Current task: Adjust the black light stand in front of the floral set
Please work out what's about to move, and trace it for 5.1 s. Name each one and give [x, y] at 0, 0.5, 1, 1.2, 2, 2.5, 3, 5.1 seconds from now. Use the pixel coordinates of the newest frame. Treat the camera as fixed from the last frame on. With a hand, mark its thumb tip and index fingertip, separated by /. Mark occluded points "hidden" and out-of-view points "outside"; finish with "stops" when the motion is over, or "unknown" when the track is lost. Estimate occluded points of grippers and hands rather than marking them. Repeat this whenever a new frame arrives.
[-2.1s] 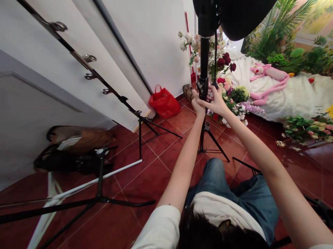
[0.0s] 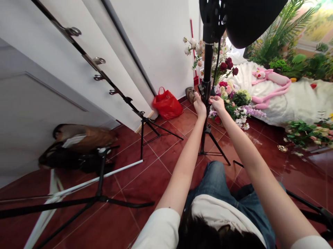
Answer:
black light stand with dome reflector: [206, 95] [206, 96] [206, 96] [217, 133] stops
black light stand with round knobs: [322, 214] [322, 214] [322, 214] [322, 214] outside outside outside outside
left hand: [195, 91]/[208, 99] [195, 90]/[207, 98] [200, 90]/[206, 94] [211, 113]/[213, 113] unknown

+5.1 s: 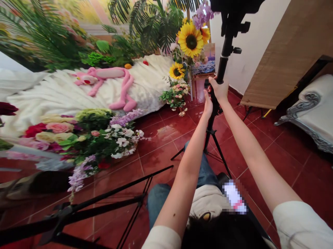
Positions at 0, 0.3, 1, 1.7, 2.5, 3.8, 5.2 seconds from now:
black light stand with dome reflector: [55, 225] [55, 225] [55, 225] [55, 225] [55, 225] outside outside
black light stand with round knobs: [215, 100] [215, 98] [215, 100] [215, 99] [215, 99] [195, 145] [195, 145]
left hand: [204, 89]/[216, 91] [206, 89]/[219, 99] [212, 88]/[222, 98] [214, 87]/[221, 97] [209, 88]/[219, 95] outside outside

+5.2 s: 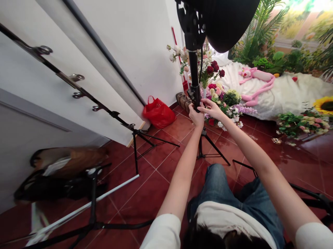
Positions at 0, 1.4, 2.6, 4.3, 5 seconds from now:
black light stand with dome reflector: [197, 100] [190, 95] [194, 98] [193, 97] [202, 101]
right hand: [199, 107]/[200, 102] [203, 92]/[200, 95] [198, 101]/[202, 109] [207, 103]/[202, 112] [313, 178]/[308, 182]

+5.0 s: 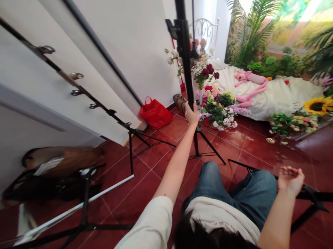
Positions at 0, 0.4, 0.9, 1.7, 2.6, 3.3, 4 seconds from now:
black light stand with dome reflector: [190, 93] [282, 149] stops
black light stand with round knobs: [315, 196] [315, 196] outside hidden hidden hidden hidden
left hand: [194, 102]/[190, 101] [241, 144]/[239, 137] outside outside unknown
right hand: [298, 169]/[293, 172] outside outside outside outside outside outside

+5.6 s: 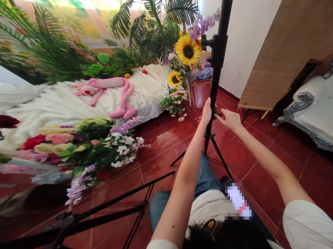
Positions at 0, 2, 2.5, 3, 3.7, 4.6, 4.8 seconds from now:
black light stand with round knobs: [213, 97] [206, 103] [153, 178] stops
left hand: [209, 97]/[215, 105] [144, 171]/[148, 171] outside outside outside outside outside
right hand: [215, 115]/[220, 117] [217, 105]/[216, 118] [180, 115]/[180, 124] outside unknown

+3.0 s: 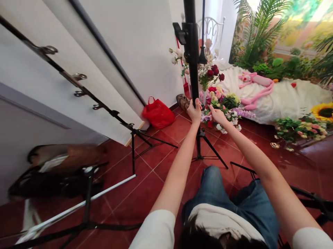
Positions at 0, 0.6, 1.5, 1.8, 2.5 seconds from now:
black light stand with dome reflector: [195, 93] [194, 94] [194, 92] [193, 93] [195, 101]
left hand: [195, 98]/[200, 104] [195, 98]/[200, 104] [196, 98]/[200, 106] [196, 98]/[200, 106] [184, 96]/[200, 96]

